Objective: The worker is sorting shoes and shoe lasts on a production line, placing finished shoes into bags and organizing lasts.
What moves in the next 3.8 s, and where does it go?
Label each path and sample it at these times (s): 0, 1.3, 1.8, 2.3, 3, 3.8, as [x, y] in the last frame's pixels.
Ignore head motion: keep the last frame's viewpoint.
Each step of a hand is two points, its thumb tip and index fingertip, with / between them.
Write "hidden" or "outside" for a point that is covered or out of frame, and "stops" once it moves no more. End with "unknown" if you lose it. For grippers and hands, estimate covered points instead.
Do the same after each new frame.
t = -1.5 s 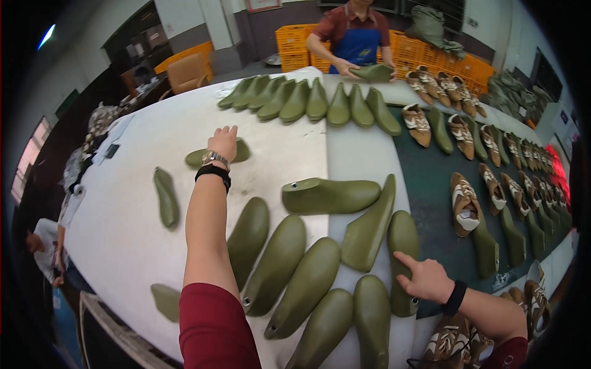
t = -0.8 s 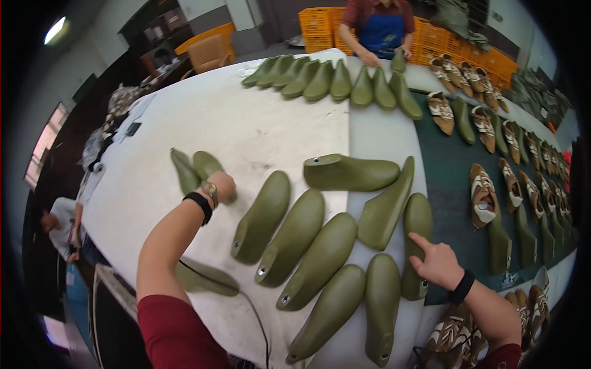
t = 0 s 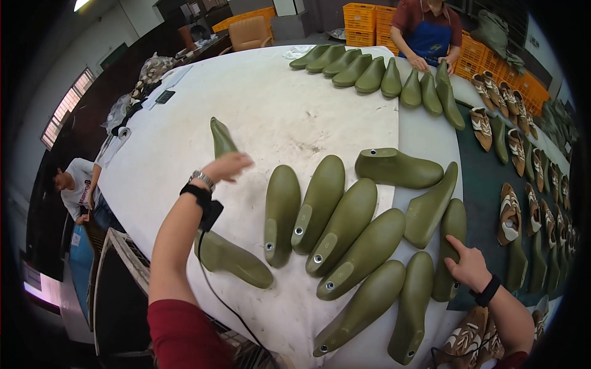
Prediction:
green shoe last: [223, 141] [247, 197] [252, 216] stops
green shoe last: [450, 249] [441, 247] [449, 241] [463, 245] [490, 273] [490, 273]
brown and white sneaker: hidden [456, 348] [456, 348] [456, 348] [456, 348] [522, 258]
left hand: [252, 163]/[249, 160] [246, 215]/[251, 204] [275, 263]/[280, 240] [399, 343]/[411, 324] [403, 317]/[412, 310] [406, 331]/[412, 322]
right hand: [448, 262]/[451, 237] [435, 257]/[435, 234] [451, 258]/[452, 239] [461, 263]/[468, 245] outside [533, 280]/[533, 263]

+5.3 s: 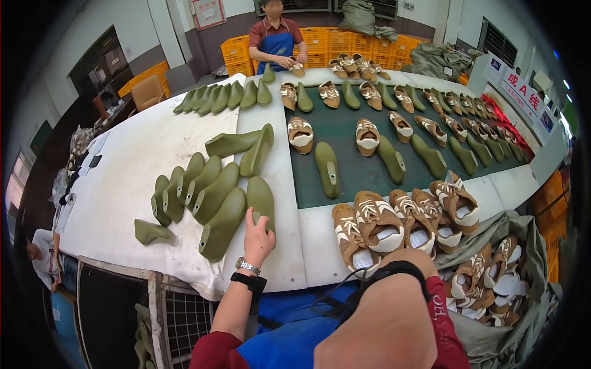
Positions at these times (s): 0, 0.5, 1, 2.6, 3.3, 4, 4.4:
left hand: [267, 230]/[266, 221] [275, 235]/[271, 220] [270, 239]/[265, 226] [276, 237]/[271, 225] [278, 235]/[271, 221] [277, 235]/[271, 222] [217, 226]/[218, 217]

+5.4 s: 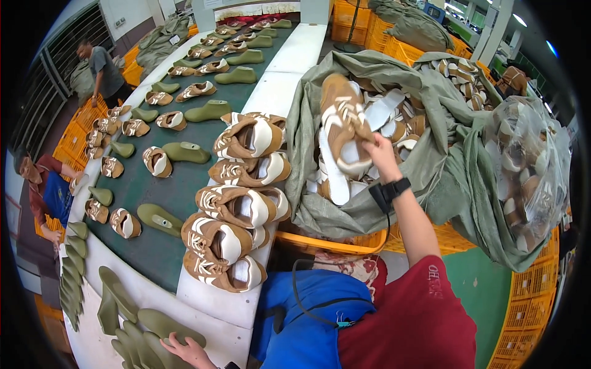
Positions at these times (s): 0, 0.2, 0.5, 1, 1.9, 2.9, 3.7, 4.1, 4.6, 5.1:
green shoe last: [169, 365] [169, 365] [169, 365] [169, 365] [169, 365] [169, 365] [168, 360] [168, 358] [177, 338] [180, 331]
green shoe last: [171, 328] [171, 328] [171, 328] [171, 328] [171, 328] [171, 328] [153, 270] [153, 256] [148, 266] [148, 266]
pair of brown and white sneakers: [344, 129] [355, 116] [348, 125] [342, 130] [151, 292] [91, 267] stops
left hand: [183, 338]/[172, 330] [185, 338]/[173, 330] [187, 342]/[176, 334] [187, 328]/[164, 320] [133, 340]/[121, 323] [171, 352]/[156, 349] [180, 361]/[166, 360] [179, 361]/[168, 363] [186, 341]/[172, 338] [189, 336]/[175, 331]
right hand: [368, 143]/[366, 138] [363, 120]/[364, 119] [349, 125]/[348, 126] [363, 148]/[350, 143] [193, 320]/[173, 304] [205, 351]/[191, 345] [168, 284]/[162, 280] [163, 266]/[147, 253] [155, 280]/[152, 274] [250, 289]/[238, 284]

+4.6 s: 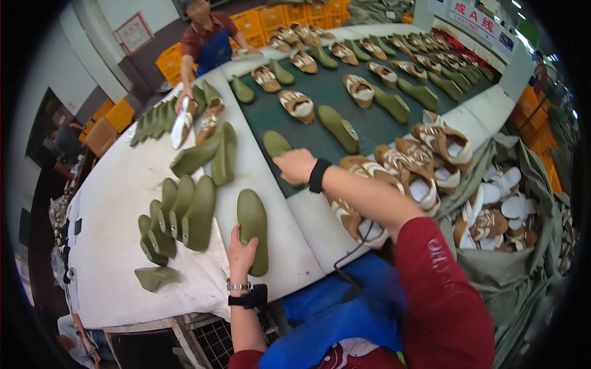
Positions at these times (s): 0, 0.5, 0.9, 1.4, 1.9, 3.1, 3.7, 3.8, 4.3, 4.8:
brown and white sneaker: [371, 177] [371, 177] [368, 184] [297, 234] [280, 232] [289, 232] [270, 138] [258, 101] [263, 131] [258, 124]
left hand: [253, 239]/[239, 227] [260, 238]/[251, 224] [259, 240]/[251, 225] [272, 234]/[266, 223] [271, 237]/[266, 230] [276, 227]/[271, 220] [273, 237]/[267, 230] [274, 238]/[269, 229] [275, 247]/[272, 238] [274, 246]/[271, 236]
right hand: [285, 172]/[284, 166] [376, 243]/[370, 232] [379, 211]/[382, 198] [322, 247]/[324, 239] [305, 260]/[307, 250] [309, 252]/[305, 244] [288, 126]/[285, 128] [272, 100]/[273, 105] [262, 137]/[269, 134] [274, 140]/[265, 128]

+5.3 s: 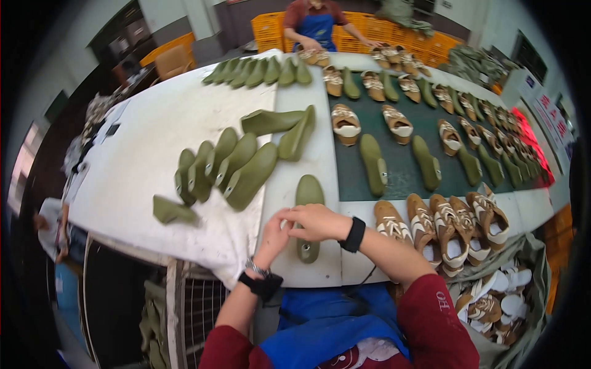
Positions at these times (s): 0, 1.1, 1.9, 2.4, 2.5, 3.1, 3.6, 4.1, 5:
green shoe last: [174, 211] [174, 211] [164, 217] [238, 216] [238, 216] [246, 206] [244, 206] [243, 207] [253, 211]
green shoe last: [236, 161] [253, 194] [275, 200] stops
green shoe last: [251, 175] [278, 211] [300, 216] stops
green shoe last: [308, 218] [308, 212] [329, 218] stops
left hand: [290, 223]/[288, 212] [278, 218]/[262, 218] [186, 214]/[185, 215] [238, 178]/[230, 168] [234, 179]/[226, 169] [256, 244]/[243, 211] [235, 214]/[239, 208] [241, 214]/[228, 197] [247, 209]/[235, 191]
right hand: [290, 229]/[285, 217] [290, 217]/[290, 204] [303, 217]/[300, 213] [302, 219]/[299, 215] [301, 219]/[299, 216] [306, 222]/[303, 217] [310, 221]/[303, 220] [299, 224]/[297, 219] [324, 220]/[314, 219]

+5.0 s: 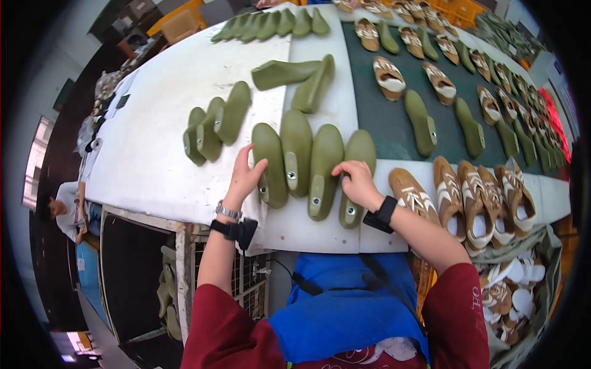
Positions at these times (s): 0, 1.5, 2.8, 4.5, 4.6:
green shoe last: [211, 129] [213, 177] stops
green shoe last: [194, 136] [194, 136] [200, 159] [189, 174] [189, 173]
green shoe last: [233, 113] [239, 169] stops
green shoe last: [314, 86] [314, 86] [314, 86] [368, 78] [370, 103]
left hand: [263, 162]/[251, 143] [245, 181]/[233, 184] [206, 161]/[203, 159] [199, 188]/[180, 175] [198, 187]/[179, 174]
right hand: [348, 177]/[337, 175] [349, 172]/[344, 173] [356, 167]/[350, 163] [372, 94]/[369, 73] [381, 124]/[377, 99]

